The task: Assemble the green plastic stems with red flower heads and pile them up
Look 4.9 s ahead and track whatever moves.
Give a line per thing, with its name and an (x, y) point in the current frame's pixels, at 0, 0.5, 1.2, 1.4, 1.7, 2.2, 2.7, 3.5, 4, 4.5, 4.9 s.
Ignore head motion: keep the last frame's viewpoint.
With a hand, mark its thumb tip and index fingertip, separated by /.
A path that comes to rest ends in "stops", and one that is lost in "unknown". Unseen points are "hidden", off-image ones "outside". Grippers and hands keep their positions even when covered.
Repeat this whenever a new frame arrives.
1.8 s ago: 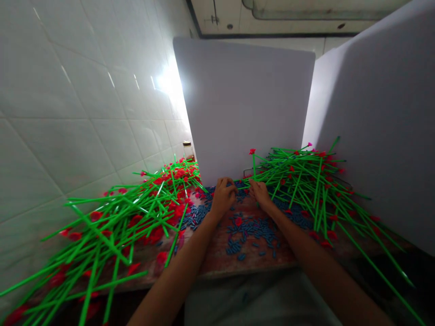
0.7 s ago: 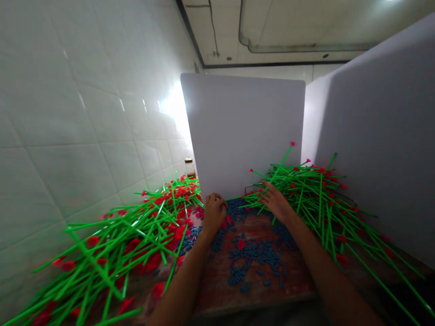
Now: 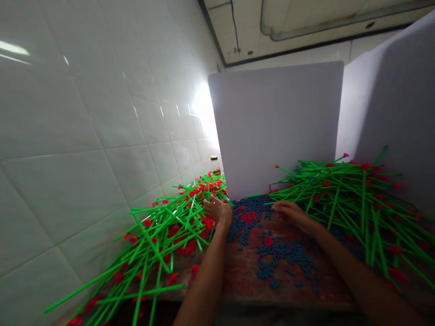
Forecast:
green stem with red flower head: hidden (226, 174) (248, 196) (249, 197) (254, 195) (257, 193) (256, 194) (256, 195) (256, 199) (257, 194) (257, 194)
left hand: (223, 204)/(213, 197) (229, 197)/(232, 188) (256, 198)/(252, 200) stops
right hand: (275, 208)/(275, 210) (277, 209)/(275, 207) (269, 216)/(269, 215) (271, 208)/(272, 210) (287, 191)/(286, 191) (291, 188)/(288, 188) (290, 189)/(287, 190) (289, 190)/(287, 191) (288, 193)/(286, 194) (290, 189)/(288, 191) (291, 189)/(288, 189)

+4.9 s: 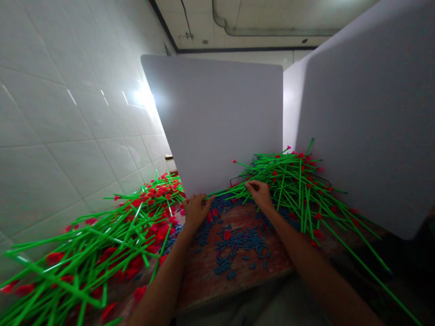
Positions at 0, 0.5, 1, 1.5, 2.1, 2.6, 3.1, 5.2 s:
green stem with red flower head: (215, 194) (215, 194) (215, 194) (215, 194) (213, 195) (215, 194) (215, 194) (243, 183)
right hand: (246, 185)/(245, 185) (246, 184)/(246, 184) (247, 184)/(246, 184) (245, 187)/(245, 187) (244, 187)/(243, 189) (245, 182)/(243, 181) (244, 182)/(243, 181) (237, 184)/(243, 197)

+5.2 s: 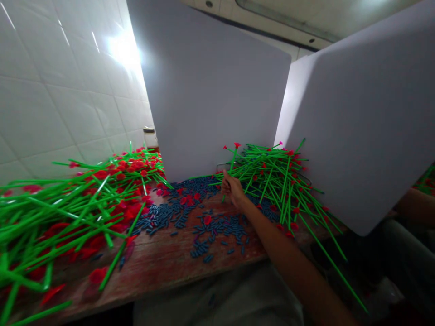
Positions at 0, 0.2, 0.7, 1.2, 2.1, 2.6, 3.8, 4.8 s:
green stem with red flower head: (230, 171) (231, 171) (232, 172) (228, 173) (221, 172) (218, 173) hidden hidden
right hand: (224, 172)/(228, 186) (224, 172)/(231, 185) (224, 172)/(231, 186) (220, 173)/(226, 187) (213, 180)/(221, 192) (212, 182)/(213, 191) (213, 192)/(213, 193) (210, 200)/(208, 197)

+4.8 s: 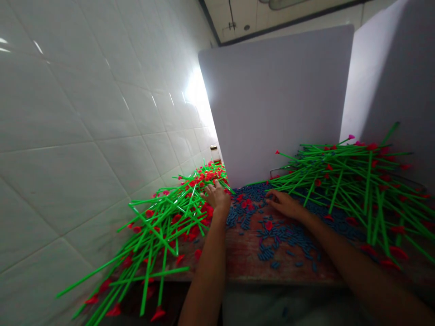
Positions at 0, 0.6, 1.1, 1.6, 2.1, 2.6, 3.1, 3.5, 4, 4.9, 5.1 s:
green stem with red flower head: hidden (227, 175) (238, 177) (246, 184) (246, 193) stops
left hand: (222, 190)/(219, 183) (230, 177)/(232, 165) (223, 171)/(219, 170) (234, 178)/(226, 174) (265, 189)/(265, 190) (264, 191)/(262, 194) (265, 191)/(263, 194) (266, 192)/(264, 194) stops
right hand: (269, 201)/(266, 198) (268, 200)/(266, 198) (271, 191)/(276, 176) (276, 178)/(274, 182) (279, 179)/(276, 183) (288, 208)/(292, 209) (286, 207)/(285, 208) (277, 192)/(274, 192) (277, 186)/(277, 185) (275, 189)/(271, 187) (275, 190)/(272, 191)

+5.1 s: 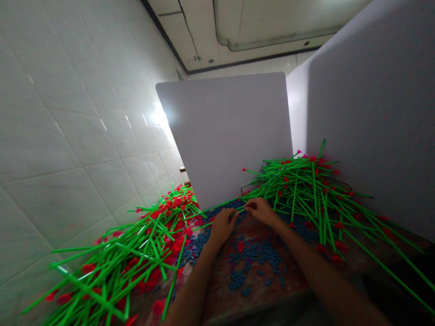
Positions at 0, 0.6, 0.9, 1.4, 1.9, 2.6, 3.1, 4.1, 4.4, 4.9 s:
green stem with red flower head: (216, 221) (217, 220) (217, 219) (215, 217) (216, 217) (219, 215) (217, 216) (219, 201) (223, 202) (231, 185)
left hand: (239, 214)/(239, 215) (239, 214)/(239, 215) (238, 212)/(239, 214) (235, 209)/(237, 209) (236, 209)/(238, 210) (238, 208)/(238, 209) (237, 208)/(238, 208) (240, 219)/(244, 216) (243, 207)/(245, 208) (239, 200)/(240, 203)
right hand: (246, 209)/(244, 210) (244, 210)/(242, 210) (243, 206)/(243, 207) (246, 203)/(240, 204) (246, 203)/(239, 204) (243, 199)/(242, 200) (246, 202)/(240, 201) (244, 216)/(244, 218) (242, 214)/(241, 209) (241, 215)/(242, 211)

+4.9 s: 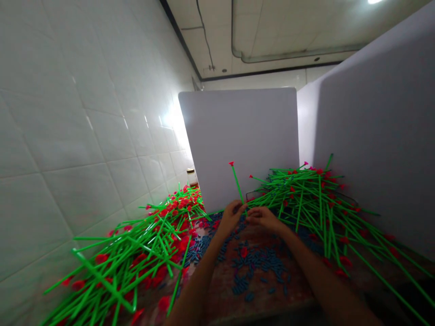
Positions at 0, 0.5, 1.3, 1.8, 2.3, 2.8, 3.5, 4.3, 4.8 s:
green stem with red flower head: (239, 189) (250, 199) (241, 200) (247, 200) (250, 200) (248, 197) (255, 198) (262, 199) (260, 199)
left hand: (246, 205)/(246, 208) (251, 214)/(251, 219) (248, 214)/(245, 224) (252, 216)/(251, 223) (255, 217)/(252, 226) (252, 216)/(250, 226) (242, 208)/(246, 207) (242, 212)/(247, 211) (241, 214)/(246, 213)

